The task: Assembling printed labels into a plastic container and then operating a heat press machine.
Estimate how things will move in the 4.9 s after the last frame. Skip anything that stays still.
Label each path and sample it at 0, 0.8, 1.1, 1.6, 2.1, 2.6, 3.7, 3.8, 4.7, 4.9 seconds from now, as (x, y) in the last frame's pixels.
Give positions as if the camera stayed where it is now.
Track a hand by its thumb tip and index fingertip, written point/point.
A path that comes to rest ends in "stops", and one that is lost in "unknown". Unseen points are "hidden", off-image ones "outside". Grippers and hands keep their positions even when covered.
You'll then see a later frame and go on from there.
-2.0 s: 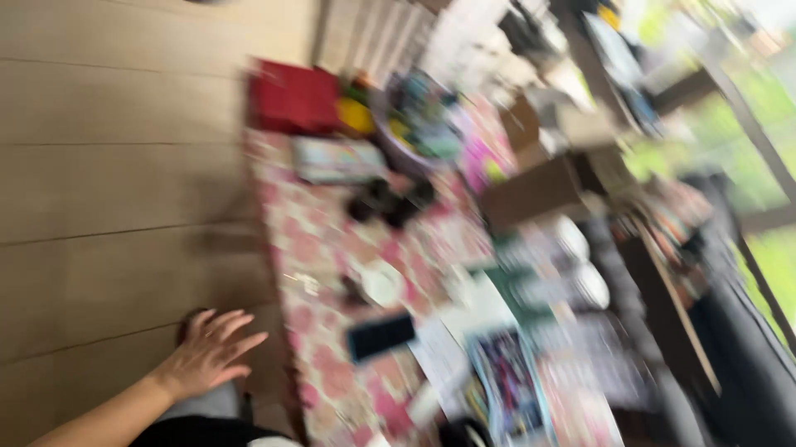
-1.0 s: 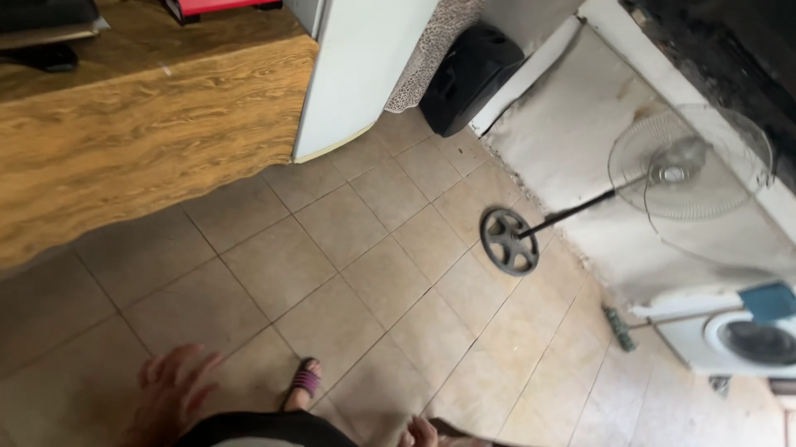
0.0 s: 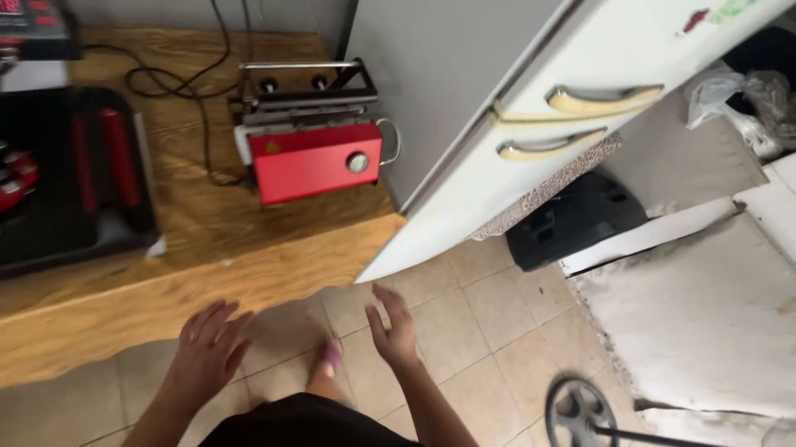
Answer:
black heat press lever handle: (311, 102) (311, 102) (314, 107) (316, 108) (306, 65) (292, 11) outside stops
white paper-wrapped mug: (244, 145) (244, 145) (244, 145) (244, 145) (244, 145) (244, 145) (267, 134) (267, 136) (268, 142) (269, 144)
left hand: (249, 341)/(251, 315) (300, 177)/(300, 146) (296, 169)/(294, 143) (292, 164)/(293, 139) (291, 162)/(294, 139) (295, 171)/(292, 147) (238, 102)/(238, 126) (240, 114)/(246, 125) (242, 128)/(242, 135) (238, 125)/(243, 133)
right hand: (371, 309)/(375, 290) (353, 185)/(358, 162) (332, 112)/(338, 82) (309, 101)/(309, 78) (300, 55)/(300, 32) outside outside stops

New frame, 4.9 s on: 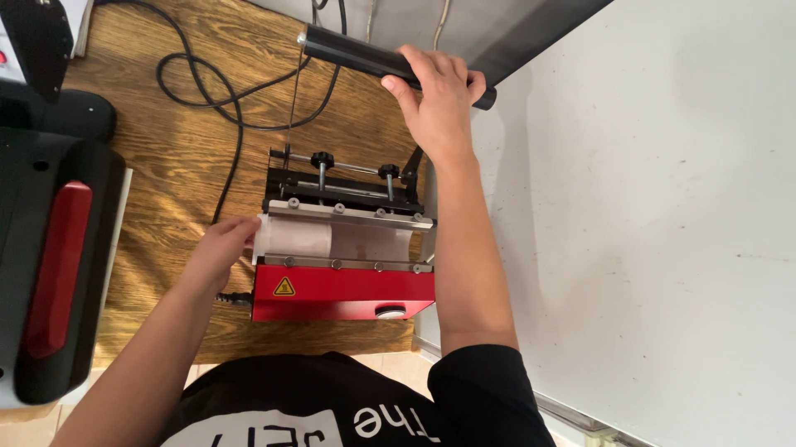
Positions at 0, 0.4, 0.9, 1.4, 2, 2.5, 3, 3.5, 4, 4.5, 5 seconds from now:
black heat press lever handle: (398, 68) (398, 68) (397, 67) (397, 69) (398, 69) (398, 69) (398, 69) (397, 69) (398, 70) (397, 83) (392, 129)
left hand: (258, 222)/(263, 224) (256, 232)/(260, 231) (256, 223)/(262, 226) (255, 235)/(260, 233) (256, 239)/(260, 237) (256, 240)/(260, 235) (256, 241)/(260, 238) (257, 241)/(260, 239) (259, 241)/(260, 240) (257, 242)/(258, 243) (258, 243)/(257, 247)
right hand: (386, 79)/(399, 57) (387, 79)/(399, 57) (386, 78)/(400, 58) (387, 78)/(399, 58) (388, 78)/(399, 59) (388, 78)/(399, 59) (387, 78)/(400, 58) (387, 78)/(399, 60) (389, 80)/(400, 60) (388, 96)/(399, 77) (383, 147)/(397, 117)

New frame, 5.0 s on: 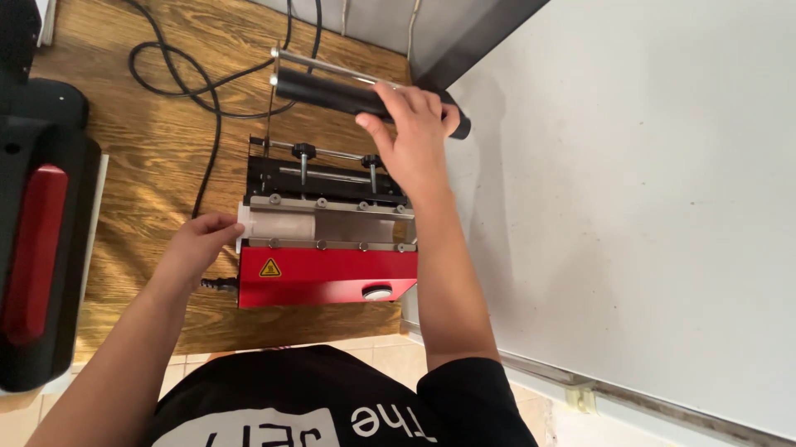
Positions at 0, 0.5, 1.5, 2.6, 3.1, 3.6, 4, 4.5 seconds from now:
black heat press lever handle: (371, 104) (365, 163) (349, 240) (344, 237) (344, 237) hidden hidden hidden
white paper-wrapped mug: (276, 225) (248, 225) (248, 225) (248, 225) (248, 225) (248, 225) hidden hidden
left hand: (241, 226)/(241, 230) (230, 231)/(230, 225) (252, 303)/(252, 279) (223, 377)/(218, 357) outside unknown
right hand: (361, 118)/(375, 90) (356, 179)/(369, 146) (334, 268)/(356, 223) (352, 329)/(366, 328) (303, 409)/(305, 397) outside outside outside

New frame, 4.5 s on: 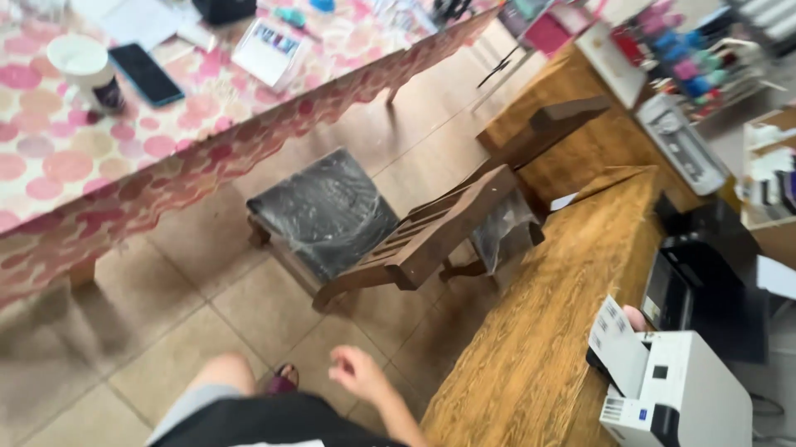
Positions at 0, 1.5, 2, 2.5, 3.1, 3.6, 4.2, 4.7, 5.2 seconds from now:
printed label with white backing: (267, 52) (265, 51) (265, 46) (257, 70) (255, 66) (255, 66) (257, 67) (260, 64) (262, 60)
left hand: (77, 412)/(69, 400) (246, 103)/(242, 96) unknown
right hand: (331, 377)/(331, 363) (303, 40)/(299, 40) (310, 42)/(302, 43) (308, 47)/(303, 36) (265, 47)/(250, 42) (260, 51)/(247, 48) (265, 53)/(253, 52) (279, 60)/(268, 62) (306, 51)/(297, 44)

